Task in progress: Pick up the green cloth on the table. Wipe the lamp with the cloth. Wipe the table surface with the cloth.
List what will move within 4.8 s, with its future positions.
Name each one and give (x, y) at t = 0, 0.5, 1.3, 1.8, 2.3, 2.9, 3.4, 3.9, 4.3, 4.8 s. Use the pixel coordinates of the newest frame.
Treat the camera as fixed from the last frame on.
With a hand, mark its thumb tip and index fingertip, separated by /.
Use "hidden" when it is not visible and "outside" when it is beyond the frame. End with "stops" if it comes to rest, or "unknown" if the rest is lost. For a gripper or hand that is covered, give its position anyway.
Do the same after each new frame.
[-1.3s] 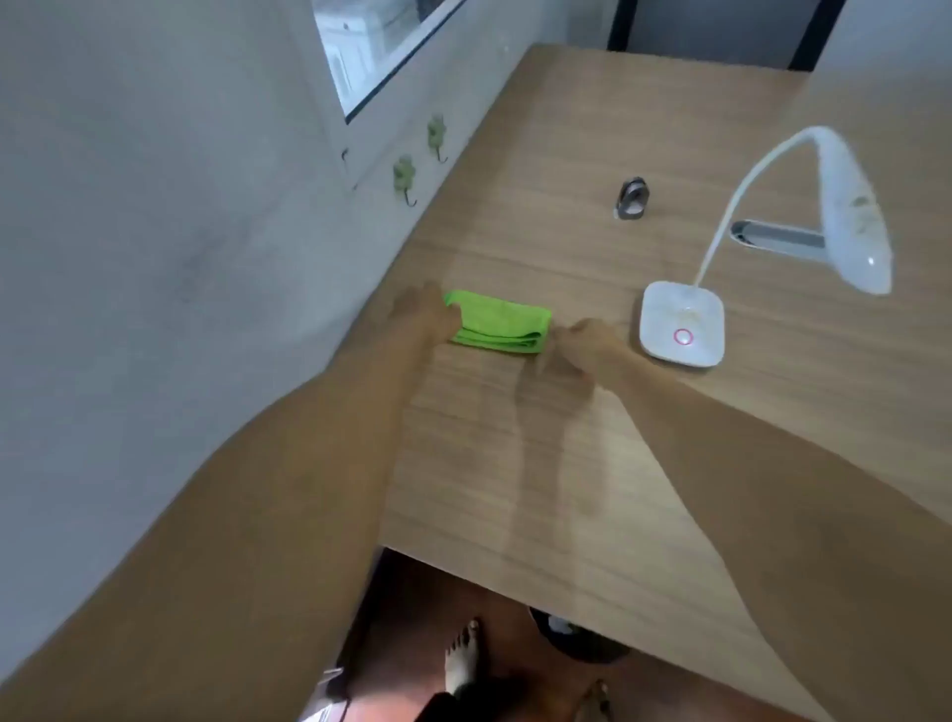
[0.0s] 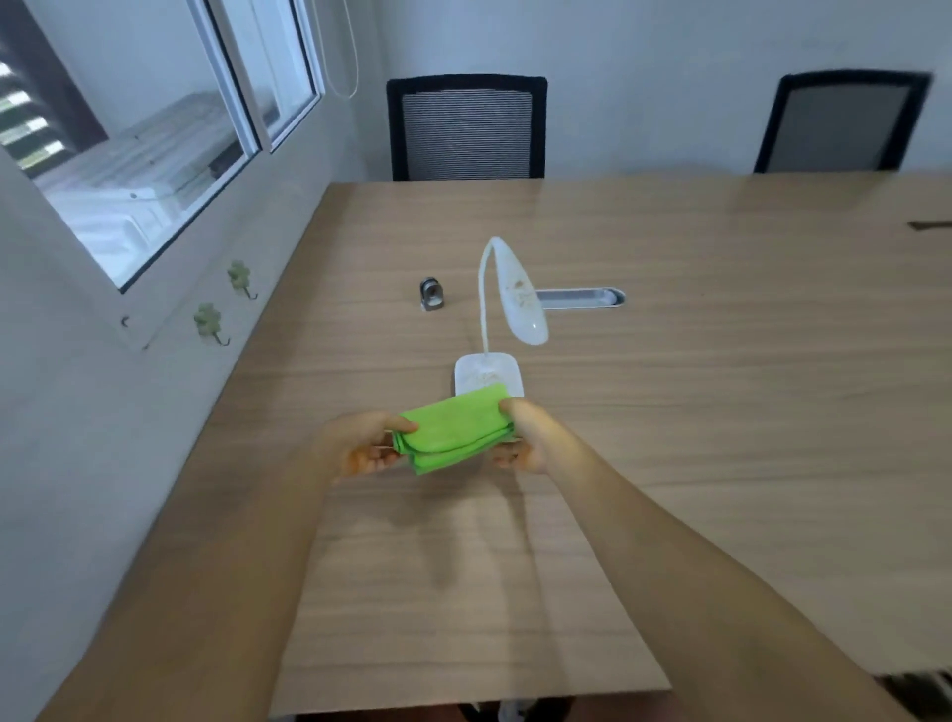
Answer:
green folded cloth: (455, 427) (502, 416) (583, 251) (528, 321) (556, 316) (547, 374) (571, 427) (499, 388) (490, 384) (479, 376)
left hand: (416, 432)/(413, 430) (474, 444)/(471, 444) (505, 219)/(493, 229) (512, 238)/(510, 234) (510, 237)/(510, 234) (509, 240)/(507, 236) (473, 248)/(468, 258) (414, 442)/(401, 415) (411, 452)/(403, 424) (410, 451)/(402, 425)
right hand: (492, 404)/(483, 410) (509, 403)/(503, 399) (625, 275)/(574, 227) (593, 324)/(528, 308) (638, 321)/(565, 294) (613, 384)/(551, 362) (612, 428)/(562, 421) (530, 406)/(508, 394) (511, 405)/(491, 387) (500, 402)/(484, 381)

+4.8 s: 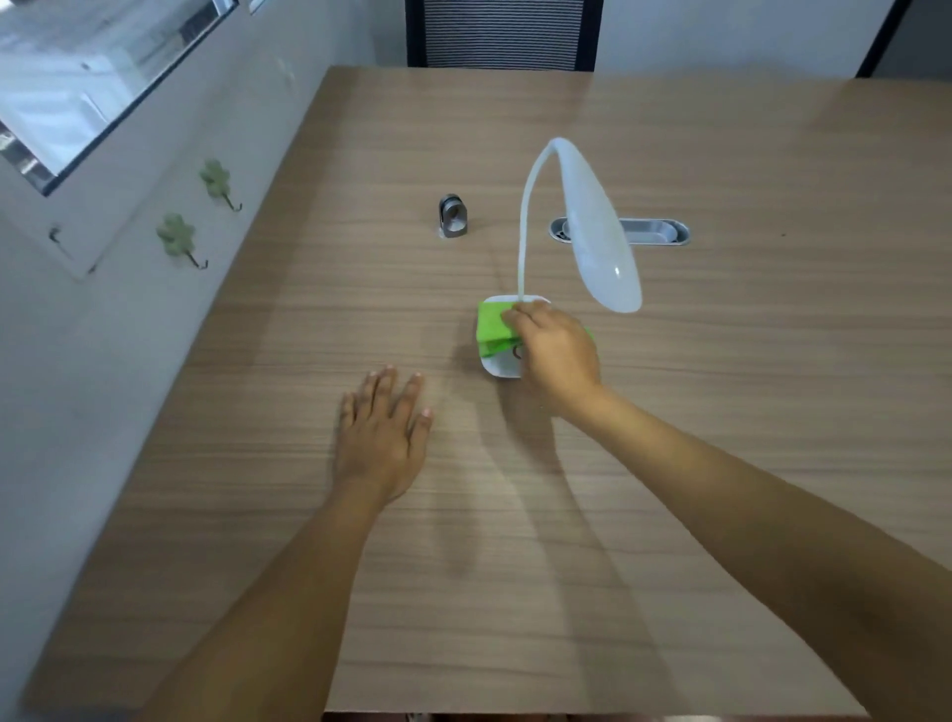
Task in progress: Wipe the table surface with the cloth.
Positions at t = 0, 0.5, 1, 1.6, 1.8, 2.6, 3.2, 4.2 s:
green folded cloth: (510, 329) (492, 377) (506, 386) (542, 390) (551, 352) (485, 324) (477, 309) (401, 321)
left hand: (422, 413)/(413, 378) (423, 411)/(414, 377) (421, 411)/(413, 374) (423, 412)/(413, 376) (422, 412)/(413, 376) (366, 414)/(354, 384) (373, 414)/(356, 385) (379, 418)/(357, 387)
right hand: (534, 363)/(516, 334) (517, 398)/(501, 392) (503, 412)/(492, 416) (572, 420)/(536, 399) (584, 362)/(553, 344) (482, 340)/(483, 364) (480, 304)/(482, 296) (381, 344)/(392, 313)

